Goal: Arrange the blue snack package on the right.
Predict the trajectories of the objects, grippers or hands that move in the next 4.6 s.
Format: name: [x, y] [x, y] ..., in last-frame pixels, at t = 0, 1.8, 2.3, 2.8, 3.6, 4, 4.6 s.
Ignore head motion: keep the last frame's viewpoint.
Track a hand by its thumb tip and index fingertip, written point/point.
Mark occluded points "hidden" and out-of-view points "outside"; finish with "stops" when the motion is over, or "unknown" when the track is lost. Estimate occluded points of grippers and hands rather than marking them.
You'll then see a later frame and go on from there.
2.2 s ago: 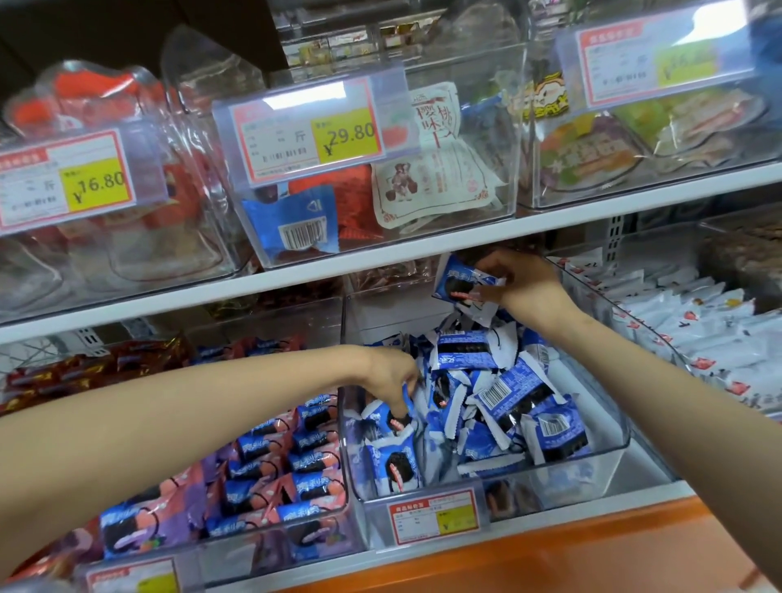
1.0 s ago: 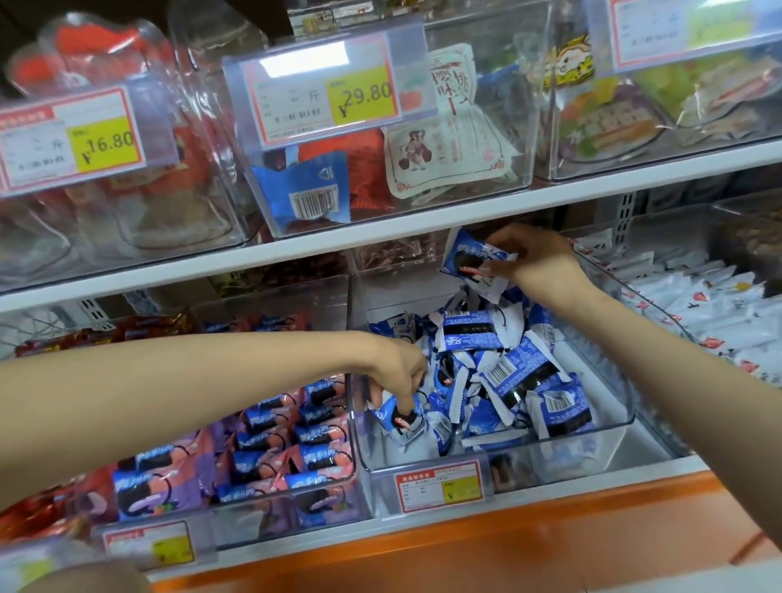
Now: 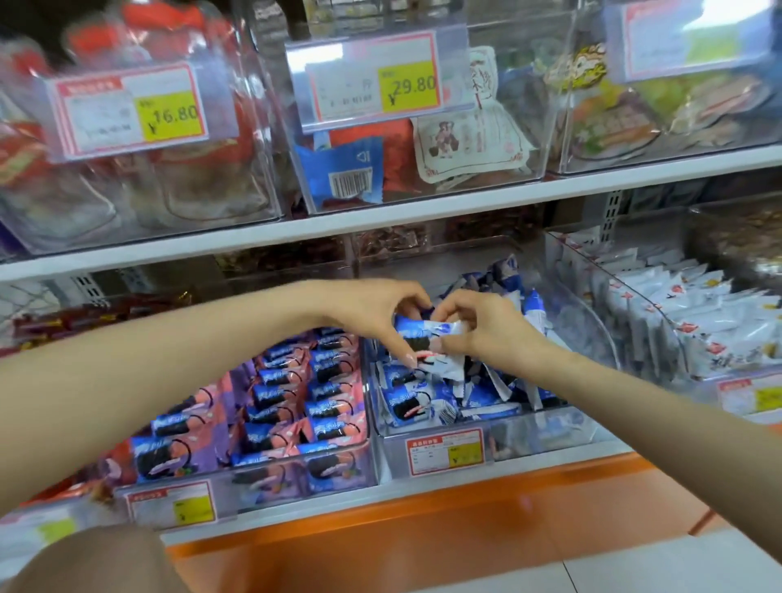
blue cookie packet: hidden [464, 391] [446, 393] [455, 409] [428, 409] [443, 375] [417, 415]
left hand: [416, 360]/[424, 321] [408, 417]/[388, 387] [392, 322]/[398, 329] [429, 419]/[417, 411] [422, 389]/[427, 369] [439, 374]/[432, 349] [430, 420]/[419, 416]
right hand: [428, 347]/[432, 325] [473, 393]/[464, 363] [475, 368]/[448, 366] [470, 409]/[460, 393] [448, 394]/[441, 384] [443, 383]/[442, 359] [476, 302]/[468, 298]

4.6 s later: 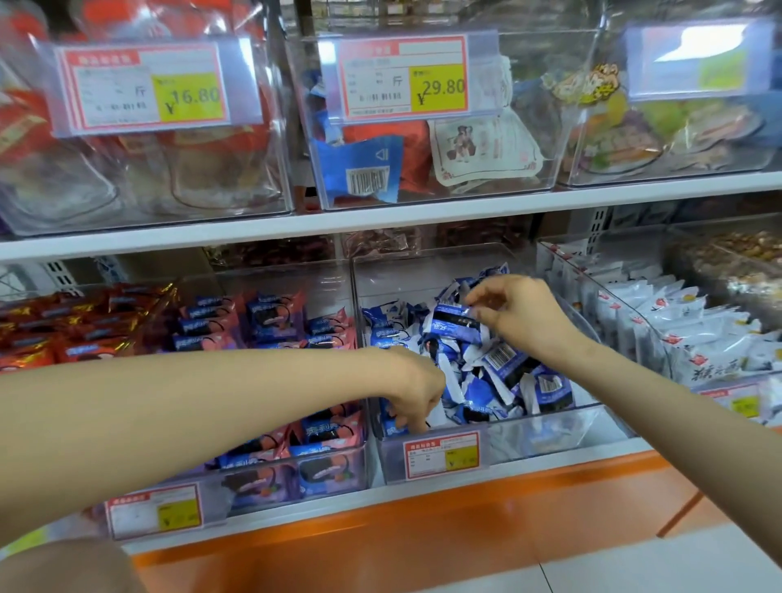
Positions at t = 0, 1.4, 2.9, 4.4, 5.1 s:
blue cookie packet: hidden hidden hidden [454, 286] [401, 298]
left hand: [425, 424]/[412, 420] [393, 291]/[392, 283] [405, 293]/[403, 278] [451, 272]/[447, 258] [399, 309]/[410, 280]
right hand: [473, 308]/[466, 303] [461, 297]/[425, 291] [433, 290]/[444, 297] [462, 259]/[465, 262] [446, 319]/[449, 304]

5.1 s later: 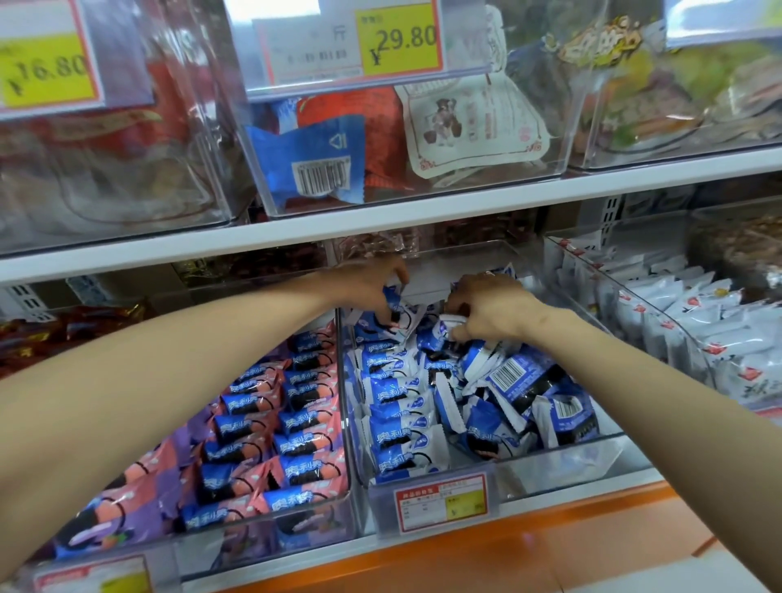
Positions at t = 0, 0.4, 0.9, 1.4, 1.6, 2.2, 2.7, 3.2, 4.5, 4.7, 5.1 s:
blue cookie packet: [391, 311] [385, 332] [377, 329] hidden hidden hidden hidden hidden hidden hidden hidden
blue cookie packet: [442, 334] [451, 317] [427, 308] [388, 348] [388, 351] [388, 352] hidden hidden hidden hidden hidden
blue cookie packet: hidden hidden hidden hidden [458, 350] [436, 278] [413, 349] [390, 361] [384, 367] [384, 367] hidden
blue cookie packet: hidden hidden hidden hidden hidden [476, 359] [474, 361] [457, 325] [411, 324] [418, 340] [415, 372]
blue cookie packet: [518, 377] [518, 377] [518, 377] [518, 377] [518, 377] [518, 377] [518, 377] [518, 377] [518, 377] [521, 378] [516, 332]
left hand: [391, 321]/[403, 287] [391, 335]/[400, 303] [428, 309]/[422, 294] [386, 346]/[385, 320] [396, 331]/[398, 312] [441, 291]/[432, 258] [399, 361]/[413, 329] [396, 356]/[391, 336] [420, 317]/[417, 310] [411, 344]/[427, 310] [405, 364]/[407, 341]
right hand: [445, 330]/[447, 313] [459, 306]/[473, 307] [431, 308]/[437, 289] [428, 388]/[465, 380] [450, 328]/[482, 332] [444, 288]/[451, 281] [480, 352]/[446, 350] [457, 307]/[460, 298] [496, 321]/[481, 313] [522, 394]/[493, 362] [509, 330]/[507, 315]

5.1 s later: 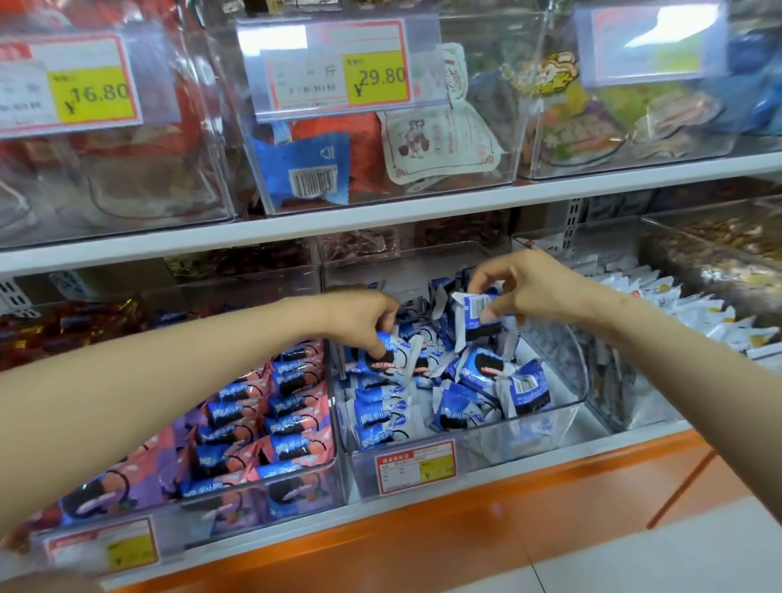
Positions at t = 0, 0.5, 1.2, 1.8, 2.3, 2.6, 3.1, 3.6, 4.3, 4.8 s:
blue cookie packet: [393, 356] [381, 371] [375, 377] hidden hidden hidden hidden hidden hidden hidden
blue cookie packet: [480, 318] [490, 315] [437, 348] [382, 386] [387, 388] [382, 383] [379, 390] [380, 391] hidden hidden
blue cookie packet: [523, 391] [523, 391] [523, 391] [523, 391] [526, 392] [522, 390] [491, 357] [475, 321] [395, 406] hidden
blue cookie packet: [485, 368] [485, 368] [485, 368] [485, 368] [485, 368] [485, 368] [485, 368] [485, 368] [485, 369] [403, 406]
left hand: [386, 351]/[387, 331] [361, 356]/[358, 341] [437, 349]/[437, 328] [383, 381]/[383, 362] [386, 382]/[384, 359] [386, 379]/[376, 362] [376, 383]/[370, 357] [459, 324]/[455, 298] [392, 409]/[382, 380] [365, 392]/[367, 373]
right hand: [477, 319]/[474, 305] [494, 322]/[484, 263] [461, 334]/[446, 306] [528, 372]/[491, 368] [531, 371]/[493, 367] [527, 400]/[486, 373] [500, 363]/[486, 342] [480, 343]/[472, 283] [483, 379]/[489, 348] [407, 421]/[394, 386]

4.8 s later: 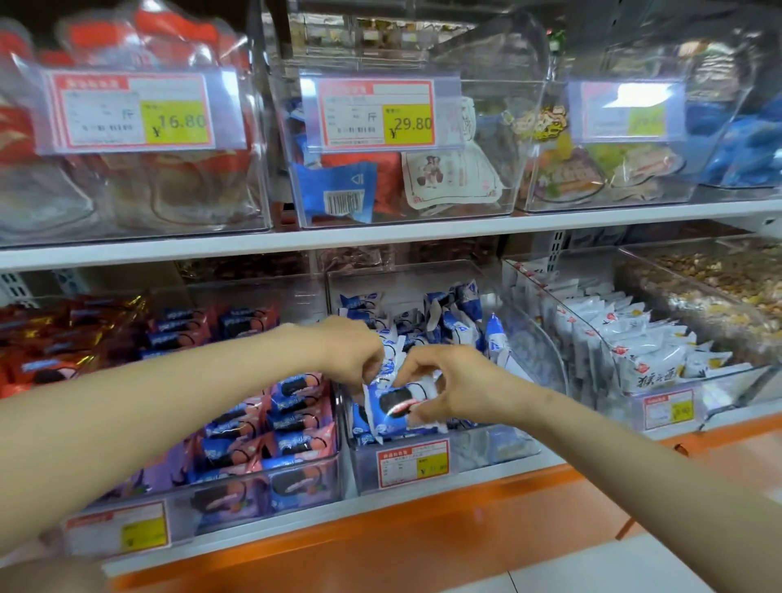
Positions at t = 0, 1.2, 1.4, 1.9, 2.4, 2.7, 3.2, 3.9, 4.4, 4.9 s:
blue cookie packet: [403, 406] [390, 427] stops
blue cookie packet: hidden hidden [456, 323] [471, 306] [459, 311] [406, 284] [400, 301] [413, 303] stops
blue cookie packet: hidden hidden hidden [449, 358] [384, 282] [369, 296] [374, 290] [379, 309] [380, 305] [380, 301]
blue cookie packet: hidden hidden hidden hidden hidden hidden hidden [422, 348] [422, 346] [414, 294]
left hand: [365, 393]/[368, 376] [384, 362]/[384, 362] [406, 327]/[411, 324] [459, 383]/[441, 363] [373, 283]/[375, 260] [359, 292]/[355, 274] [367, 298]/[368, 271] [372, 329]/[369, 296] [371, 326]/[377, 300] [408, 296]/[414, 272]
right hand: [406, 420]/[395, 388] [405, 411]/[396, 399] [450, 321]/[464, 317] [466, 315]/[477, 296] [451, 319]/[458, 291] [405, 291]/[414, 269] [401, 308]/[393, 291] [420, 368]/[434, 354] [416, 354]/[415, 335] [442, 362]/[426, 331]

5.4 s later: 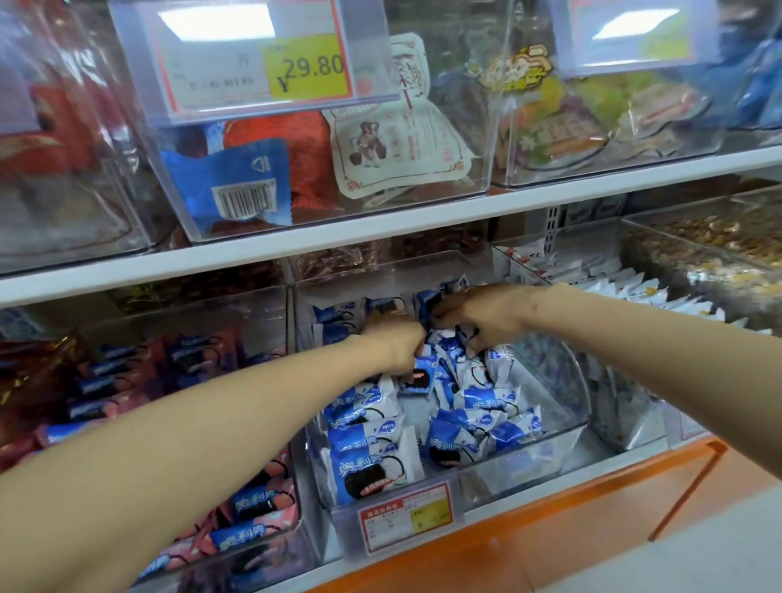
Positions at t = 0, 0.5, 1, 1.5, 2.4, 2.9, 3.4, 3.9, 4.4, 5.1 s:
blue cookie packet: [418, 373] [423, 389] [420, 396] [420, 396] hidden hidden hidden hidden hidden hidden
blue cookie packet: hidden [443, 329] [427, 297] [426, 366] [431, 373] [429, 379] hidden hidden hidden hidden
blue cookie packet: [452, 441] [452, 441] [452, 441] [452, 441] [452, 441] [452, 441] [452, 441] [443, 432] [439, 433] [435, 440]
blue cookie packet: hidden hidden hidden hidden hidden hidden hidden hidden [476, 371] [470, 339]
left hand: [413, 364]/[415, 351] [419, 382]/[403, 361] [422, 315]/[427, 279] [421, 376]/[414, 353] [413, 393]/[423, 373] [414, 404]/[424, 378] [427, 410]/[418, 391] [422, 388]/[420, 378] [438, 429]/[404, 399] [434, 289]/[443, 311]
right hand: [463, 355]/[429, 323] [455, 320]/[425, 317] [452, 292]/[440, 282] [467, 356]/[450, 366] [455, 415]/[446, 389] [453, 424]/[437, 401] [426, 400]/[435, 375] [443, 432]/[456, 411] [472, 348]/[458, 350] [458, 328]/[461, 331]

